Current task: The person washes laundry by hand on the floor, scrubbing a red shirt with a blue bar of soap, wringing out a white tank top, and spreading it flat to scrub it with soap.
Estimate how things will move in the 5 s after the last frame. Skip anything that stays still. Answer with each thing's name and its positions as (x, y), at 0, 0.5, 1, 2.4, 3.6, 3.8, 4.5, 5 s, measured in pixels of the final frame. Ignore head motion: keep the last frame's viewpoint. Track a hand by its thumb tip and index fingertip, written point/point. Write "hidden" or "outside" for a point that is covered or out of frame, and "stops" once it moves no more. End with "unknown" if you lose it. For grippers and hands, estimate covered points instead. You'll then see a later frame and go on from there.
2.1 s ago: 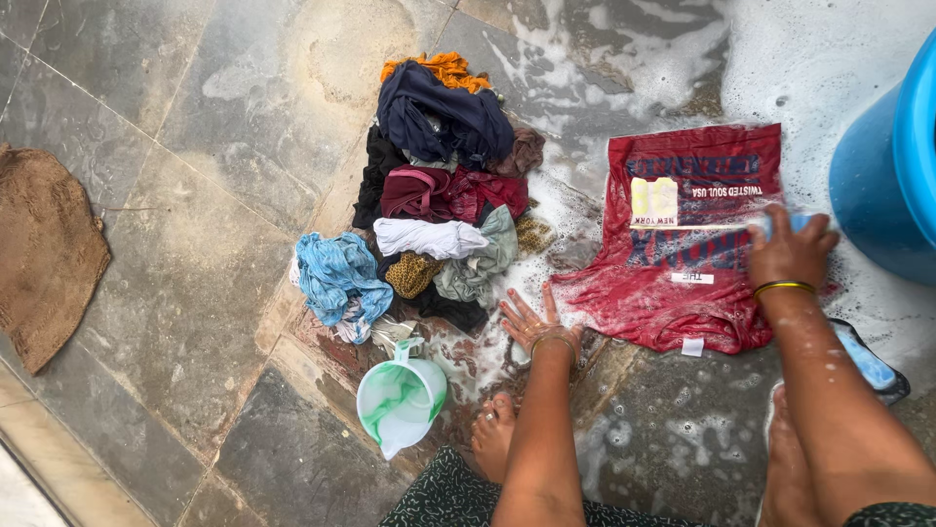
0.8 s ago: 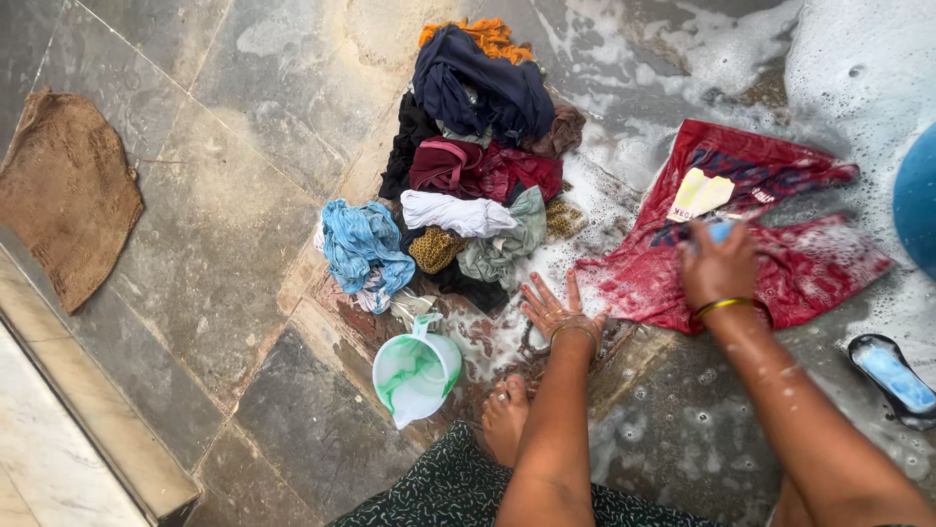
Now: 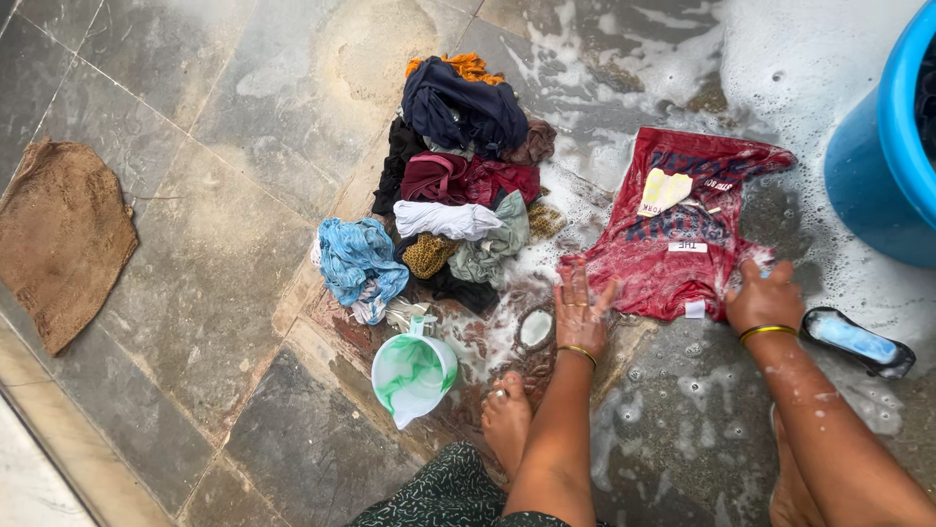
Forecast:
red printed T-shirt: (680, 227) (677, 258) (655, 271) (639, 273) (645, 260) (638, 270) (643, 280) (645, 276)
blue bar of soap: (763, 271) (686, 290) (613, 308) (674, 179) (576, 258) (712, 193) (720, 228) (747, 201)
left hand: (589, 318)/(614, 276) (562, 321)/(562, 294) (614, 361)/(554, 293) (615, 355)/(553, 289) (613, 350)/(557, 285) (617, 354)/(556, 286) stops
right hand: (728, 293)/(743, 267) (736, 361)/(739, 347) (617, 330)/(610, 307) (651, 199)/(658, 184) (568, 270)/(562, 261) (675, 205)/(687, 189) (687, 242)/(695, 227) (714, 209)/(729, 196)

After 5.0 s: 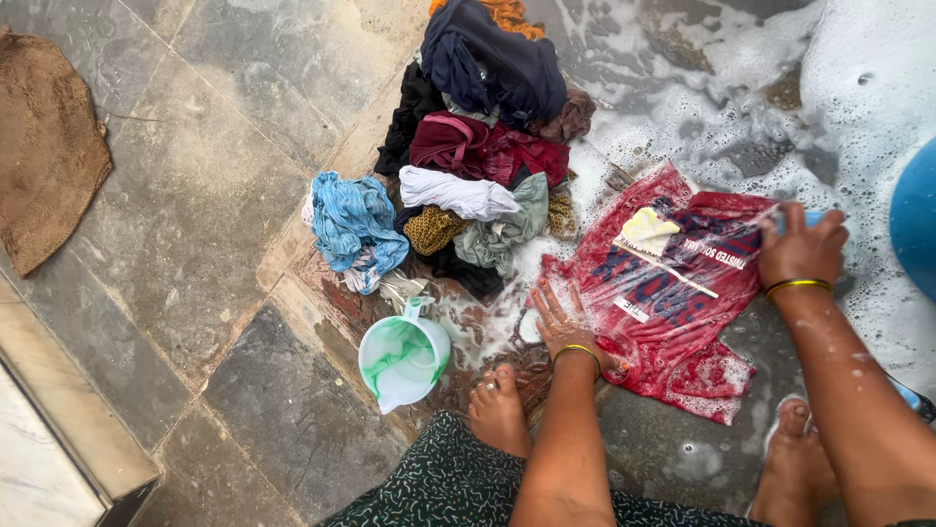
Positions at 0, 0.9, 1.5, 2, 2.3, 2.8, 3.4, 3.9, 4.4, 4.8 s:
red printed T-shirt: (670, 285) (656, 286) (654, 283) (663, 286) (666, 282) (663, 275) (660, 283) (670, 304) (804, 110) (706, 275)
blue bar of soap: (803, 220) (634, 204) (587, 187) (539, 189) stops
black and blue scrub brush: (910, 398) (910, 398) (910, 398) (910, 398) (910, 398) (910, 398) (910, 398) (910, 398) (910, 398) (877, 361)
left hand: (625, 370)/(566, 283) (619, 363)/(564, 304) (624, 368)/(570, 296) (625, 367)/(567, 287) (619, 363)/(582, 311) (622, 360)/(570, 319) (612, 335)/(560, 296) (583, 266)/(572, 253) (665, 197)/(696, 178) (613, 349)/(602, 332)
right hand: (761, 223)/(782, 209) (620, 223)/(614, 212) (602, 180)/(614, 161) (711, 246)/(724, 208) (624, 279)/(614, 242) (607, 236)/(595, 205) (644, 193)/(642, 164) (738, 217)/(738, 208) unknown

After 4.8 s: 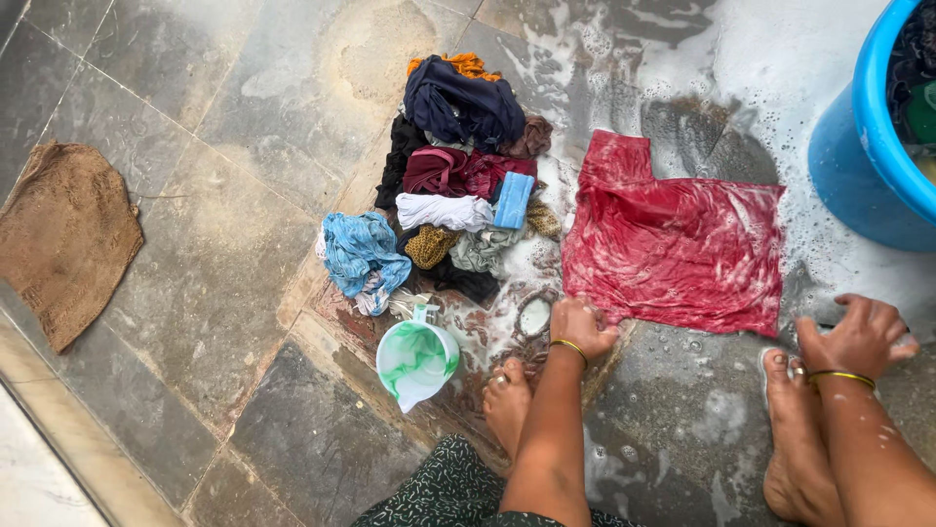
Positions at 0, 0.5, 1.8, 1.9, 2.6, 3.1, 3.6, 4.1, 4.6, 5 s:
red printed T-shirt: (673, 249) (670, 245) (660, 244) (655, 237) (677, 223) (679, 230) (681, 241) (683, 236) (687, 240) (683, 245)
black and blue scrub brush: (814, 294) (787, 262) (615, 147) (635, 109) (587, 317) (586, 312) (587, 293) (580, 298) (587, 306) (743, 271)
left hand: (604, 329)/(593, 316) (607, 319)/(568, 282) (612, 341)/(572, 292) (611, 339)/(571, 289) (607, 320)/(540, 275) (600, 338)/(545, 282) (593, 342)/(547, 283) (586, 324)/(544, 275) (590, 330)/(545, 280) (594, 342)/(541, 283)
right hand: (796, 314)/(828, 306) (753, 265)/(797, 253) (611, 167)/(622, 165) (617, 137)/(627, 134) (600, 292)/(592, 278) (601, 290)/(600, 287) (599, 276)/(597, 262) (595, 288)/(596, 270) (605, 311)/(613, 291) (719, 289)/(748, 279)

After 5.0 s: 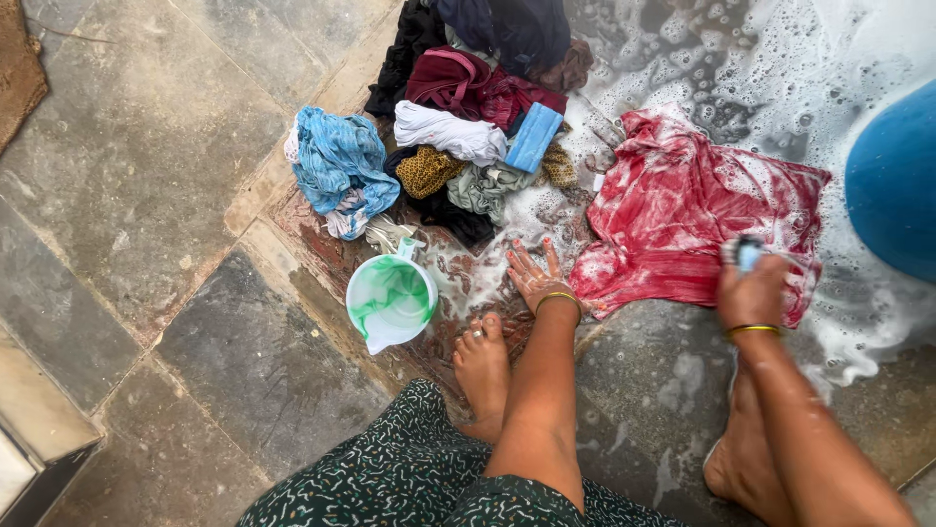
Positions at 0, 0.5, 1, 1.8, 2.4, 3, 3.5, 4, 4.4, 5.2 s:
red printed T-shirt: (702, 222) (699, 209) (703, 211) (691, 217) (694, 216) (699, 199) (687, 203) (694, 214) (692, 219) (696, 235)
black and blue scrub brush: (747, 258) (757, 251) (760, 223) (766, 272) (800, 190) (659, 139) (663, 116) (728, 131) (798, 195) (610, 228)
left hand: (588, 309)/(541, 238) (593, 305)/(537, 230) (598, 305)/(541, 229) (590, 306)/(538, 229) (595, 307)/(537, 231) (601, 301)/(536, 223) (603, 300)/(539, 224) (603, 302)/(540, 226) (605, 299)/(548, 225) (637, 318)/(614, 314)
right hand: (723, 272)/(752, 266) (732, 261)/(759, 254) (731, 237)/(755, 236) (748, 284)/(768, 281) (770, 202)/(793, 198) (655, 169)/(661, 160) (657, 141)/(672, 125) (706, 155)/(730, 142) (755, 204)/(786, 199) (640, 223)/(636, 213)

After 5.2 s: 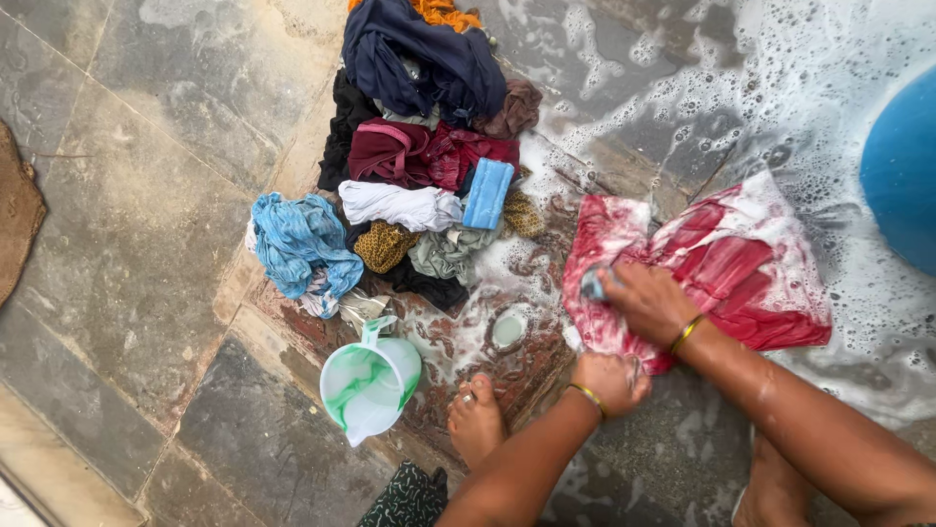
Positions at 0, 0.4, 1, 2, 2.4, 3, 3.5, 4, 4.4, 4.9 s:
red printed T-shirt: (702, 278) (705, 279) (681, 281) (690, 294) (675, 303) (727, 160) (700, 268) (694, 268) (687, 275) (696, 272)
black and blue scrub brush: (597, 285) (588, 283) (771, 176) (841, 239) (927, 308) (927, 308) (897, 286) (614, 312) (703, 268) (668, 246)
left hand: (646, 371)/(624, 364) (628, 367)/(622, 348) (627, 360)/(625, 336) (609, 321)/(592, 308) (603, 270)/(589, 275) (576, 229)/(585, 220) (631, 325)/(607, 270) (607, 366)/(576, 273) (590, 353)/(569, 273) (570, 337)/(574, 272)
right hand: (634, 272)/(629, 261) (609, 280)/(600, 273) (741, 209)/(762, 198) (810, 255)/(850, 233) (750, 238)/(768, 209) (845, 198)/(880, 196) (875, 312)/(929, 287) (626, 310)/(641, 267) (688, 273)/(717, 253) (671, 254)/(681, 246)

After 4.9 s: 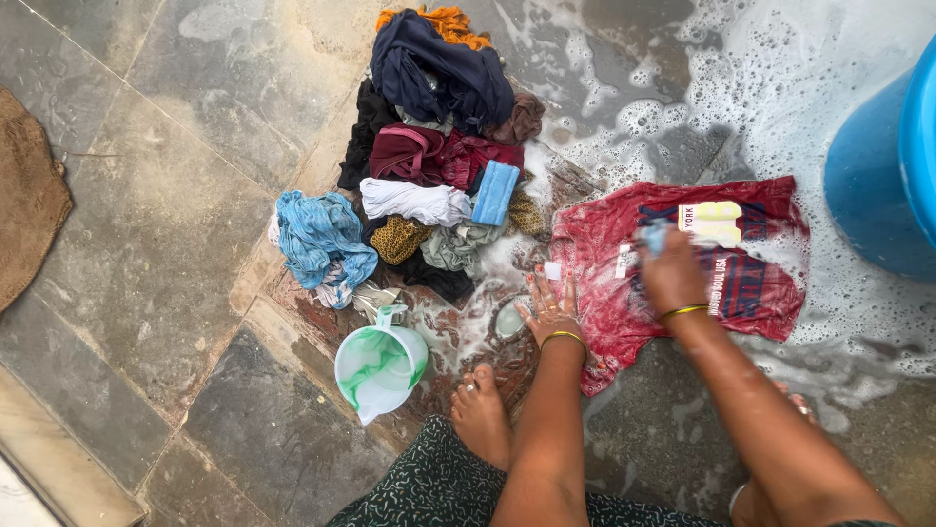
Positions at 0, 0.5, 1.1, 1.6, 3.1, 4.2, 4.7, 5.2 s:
red printed T-shirt: (680, 266) (672, 259) (673, 263) (671, 268) (660, 253) (672, 366) (773, 435) (649, 310)
black and blue scrub brush: (654, 239) (590, 223) (602, 304) (620, 302) (916, 352) stops
left hand: (561, 333)/(565, 269) (581, 350)/(563, 275) (552, 325)/(567, 272) (554, 316)/(566, 269) (589, 357)/(559, 266) (641, 298)/(685, 294) (765, 418)/(779, 374) (656, 343)/(673, 326)
right hand: (657, 249)/(666, 242) (611, 216)/(620, 208) (618, 297)/(627, 290) (623, 315)/(634, 295) (793, 279)/(813, 257) (692, 360)/(666, 331) (872, 516)/(891, 457) (790, 438)/(758, 396)

